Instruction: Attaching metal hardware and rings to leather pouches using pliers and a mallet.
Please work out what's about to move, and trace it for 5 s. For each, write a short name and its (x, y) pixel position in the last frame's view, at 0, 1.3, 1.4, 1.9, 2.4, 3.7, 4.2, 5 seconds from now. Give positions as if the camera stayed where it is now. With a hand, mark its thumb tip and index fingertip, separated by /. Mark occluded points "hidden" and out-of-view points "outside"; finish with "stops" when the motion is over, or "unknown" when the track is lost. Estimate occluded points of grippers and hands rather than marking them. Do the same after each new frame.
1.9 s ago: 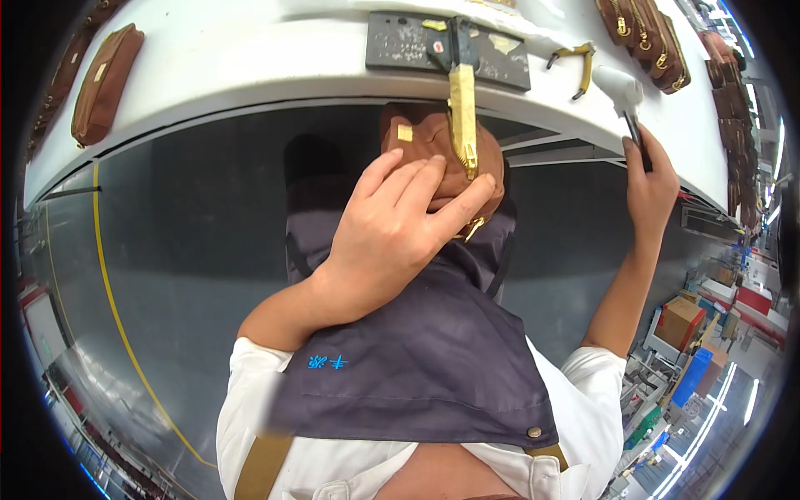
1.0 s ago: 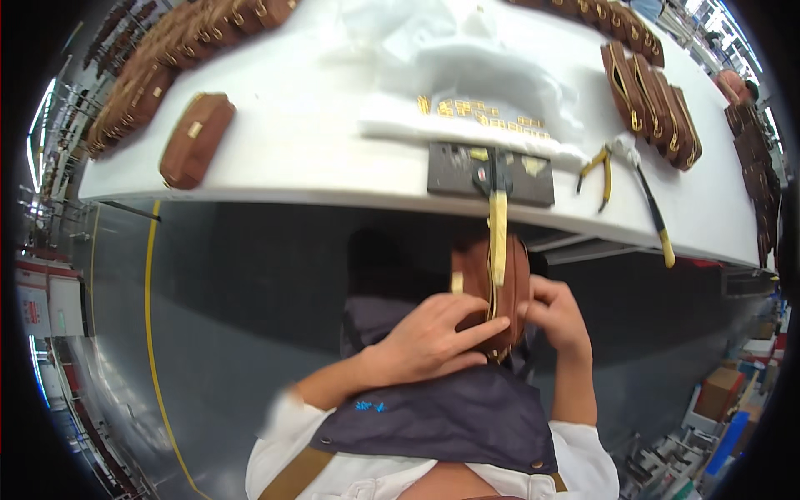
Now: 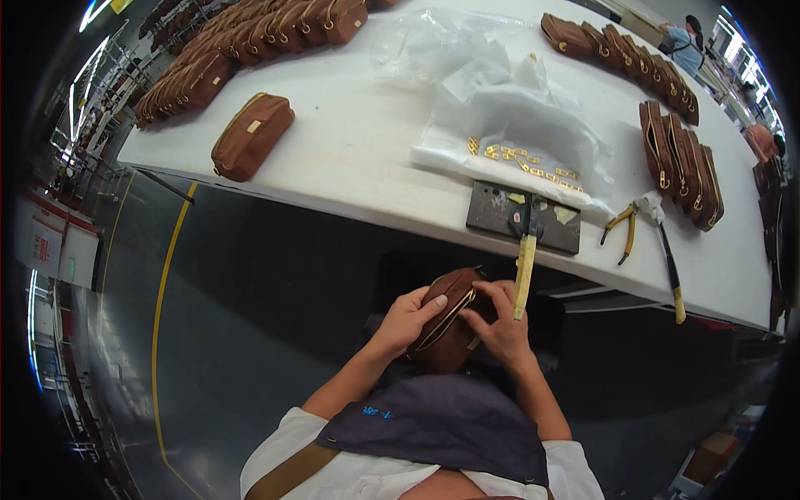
brown zippered pouch: (450, 320) (437, 310) (435, 313) (417, 324) (430, 322) (425, 324) (446, 340) (451, 353)
yellow-handled pliers: (624, 224) (624, 224) (624, 224) (624, 224) (624, 224) (639, 279) (530, 313) (503, 337)
left hand: (443, 295)/(453, 292) (432, 296)/(428, 309) (430, 296)/(429, 308) (403, 274)/(419, 285) (418, 305)/(428, 281) (421, 313)/(426, 310) (436, 349)/(456, 323) (461, 365)/(491, 323)
right hand: (463, 311)/(478, 284) (445, 308)/(449, 304) (442, 313)/(446, 306) (449, 307)/(440, 306) (473, 312)/(478, 291) (652, 294)/(637, 297) (547, 334)/(533, 316) (533, 334)/(535, 324)

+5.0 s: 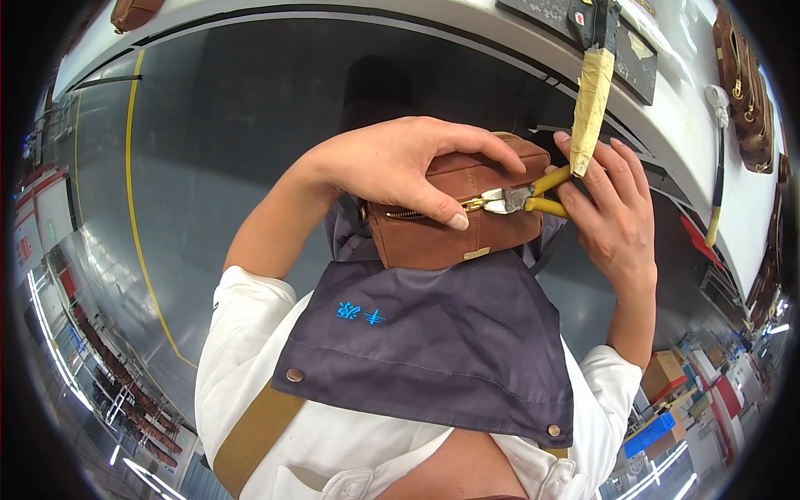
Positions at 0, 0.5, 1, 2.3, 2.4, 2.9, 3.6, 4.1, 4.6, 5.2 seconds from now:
brown zippered pouch: (452, 210) (454, 214) (454, 217) (433, 176) (428, 172) (409, 167) (405, 166) (441, 180) (454, 189) (443, 195)
yellow-handled pliers: (530, 196) (530, 204) (527, 208) (714, 129) (714, 129) (714, 129) (714, 129) (714, 129) (717, 118) (517, 173)
left hand: (467, 232)/(514, 172) (464, 237)/(512, 182) (459, 243)/(517, 187) (442, 137)/(468, 124) (442, 126)/(465, 112) (431, 78)/(449, 84) (420, 96)/(445, 94) (406, 151)/(435, 144) (429, 182)/(466, 154) (457, 188)/(491, 153)
right hand: (565, 199)/(571, 186) (564, 204)/(571, 187) (567, 212)/(572, 196) (560, 168)/(568, 147) (520, 167)/(530, 138) (463, 154)/(442, 137) (464, 156)/(453, 139) (662, 154)/(682, 149) (708, 133)/(704, 131) (500, 202)/(497, 177)

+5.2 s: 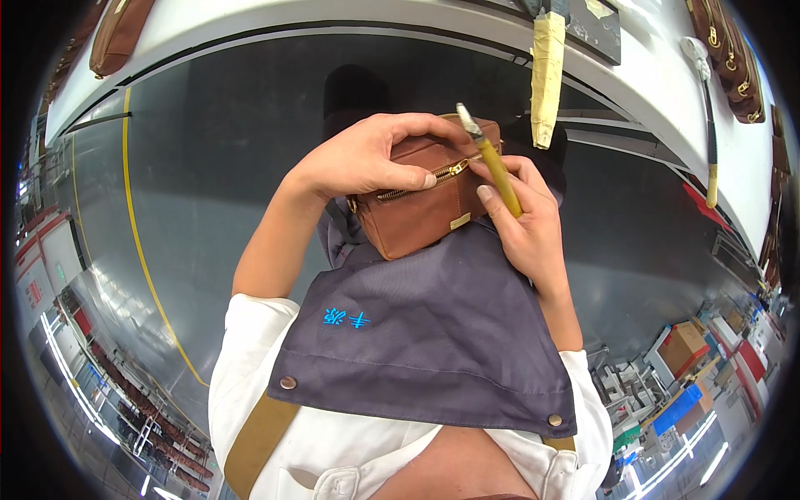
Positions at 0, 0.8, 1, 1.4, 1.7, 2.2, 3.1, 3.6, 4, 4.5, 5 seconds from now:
brown zippered pouch: (422, 190) (436, 194) (438, 196) (438, 196) (438, 195) (440, 197) (398, 183) (397, 184) (413, 155) (397, 166) (403, 147)
yellow-handled pliers: (488, 156) (505, 180) (505, 187) (503, 186) (504, 187) (509, 190) (667, 61) stops
left hand: (434, 182)/(466, 142) (436, 203)/(437, 184) (436, 206)/(437, 186) (436, 206)/(439, 186) (437, 206)/(441, 186) (435, 205)/(443, 185) (391, 92)/(417, 111) (403, 116)/(424, 113) (408, 146)/(436, 110) (399, 85)/(420, 85) (401, 151)/(427, 106)
right hand: (482, 190)/(477, 165) (551, 182)/(536, 169) (551, 186)/(541, 169) (546, 185)/(541, 170) (545, 190)/(544, 176) (547, 186)/(540, 173) (424, 150)/(402, 142) (453, 136)/(441, 127) (453, 153)/(452, 135) (440, 133)/(421, 137) (439, 138)/(445, 119)

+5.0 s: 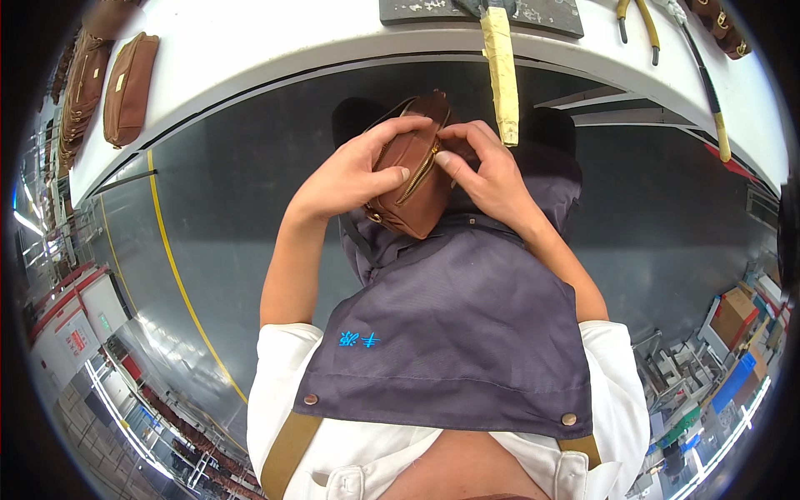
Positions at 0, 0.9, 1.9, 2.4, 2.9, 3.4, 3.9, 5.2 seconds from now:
brown zippered pouch: (412, 169) (411, 159) (238, 184) (136, 74) (124, 74) stops
brown zippered pouch: outside outside outside outside hidden (740, 80) (541, 188) (440, 189)
left hand: (408, 174)/(425, 125) (420, 204)/(409, 156) (249, 205)/(241, 194) (97, 103)/(90, 95) (245, 21)/(256, 23) (289, 66)/(307, 69) (499, 174)/(500, 142) (424, 170)/(437, 152)
right hand: (444, 154)/(447, 134) (443, 174)/(443, 163) (456, 166)/(452, 157) (558, 164)/(554, 146) unknown

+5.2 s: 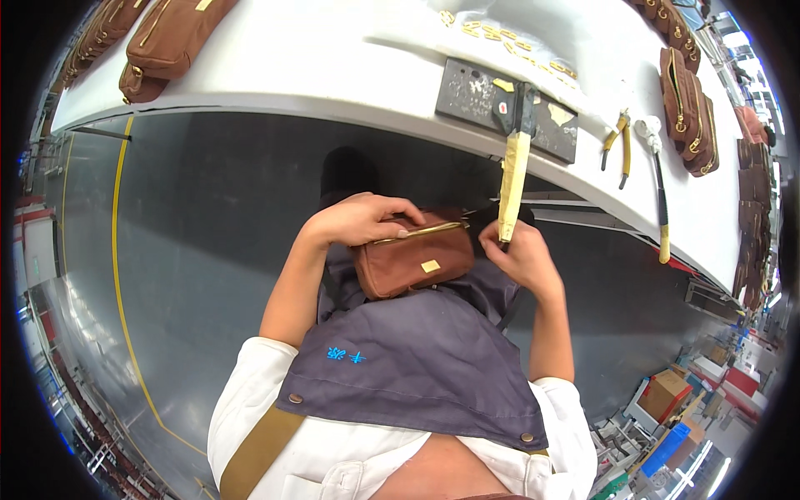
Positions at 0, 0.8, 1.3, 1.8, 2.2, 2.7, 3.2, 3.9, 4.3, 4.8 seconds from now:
brown zippered pouch: (414, 255) (400, 250) (402, 248) (398, 252) (397, 249) (395, 246) (399, 245) (404, 243) stops
small gold zipper pull: hidden (551, 71) (549, 122) (549, 126) (555, 134) (565, 135) (566, 141) (565, 160) (469, 250) (460, 249)
left hand: (402, 235)/(416, 221) (404, 240)/(390, 228) (404, 247)/(401, 234) (414, 248)/(411, 237) stops
right hand: (489, 244)/(488, 238) (557, 64)/(559, 65) (556, 136)/(562, 128) (558, 135)/(560, 120) (557, 143)/(558, 127) (570, 141)/(571, 132) (568, 153)/(574, 137) (565, 168)/(569, 160) (478, 252)/(473, 244) (464, 247)/(465, 237)

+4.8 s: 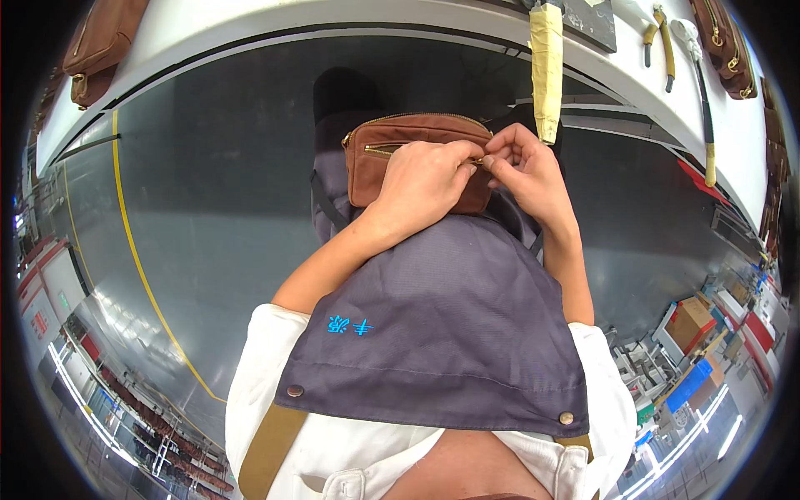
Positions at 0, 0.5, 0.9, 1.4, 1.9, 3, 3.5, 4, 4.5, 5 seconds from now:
brown zippered pouch: (418, 162) (450, 150) (445, 130) (471, 158) (481, 150) (503, 112) (490, 106) (486, 108) (490, 108) (492, 112)
white-headed mallet: (702, 95) (702, 95) (702, 95) (702, 95) (702, 95) (702, 95) (701, 145) (629, 174) (660, 198) (681, 227)
small gold zipper pull: (480, 161) (472, 158) (462, 154) (496, 168) (541, 117) (547, 117) (547, 109) (554, 109) stops
left hand: (474, 170)/(475, 156) (495, 180)/(495, 175) (451, 153)/(454, 143) (486, 165)/(487, 154) (537, 115)/(532, 99) (508, 168)/(555, 135) (509, 165)/(566, 135) (534, 166)/(554, 136) stops
right hand: (485, 158)/(484, 147) (492, 143)/(498, 104) (495, 132)/(505, 119) (532, 143)/(536, 141) (540, 107)/(536, 94) (702, 97)/(711, 96) (690, 173)/(683, 153) (635, 197)/(641, 153) (644, 207)/(654, 162) (652, 215)/(671, 176)

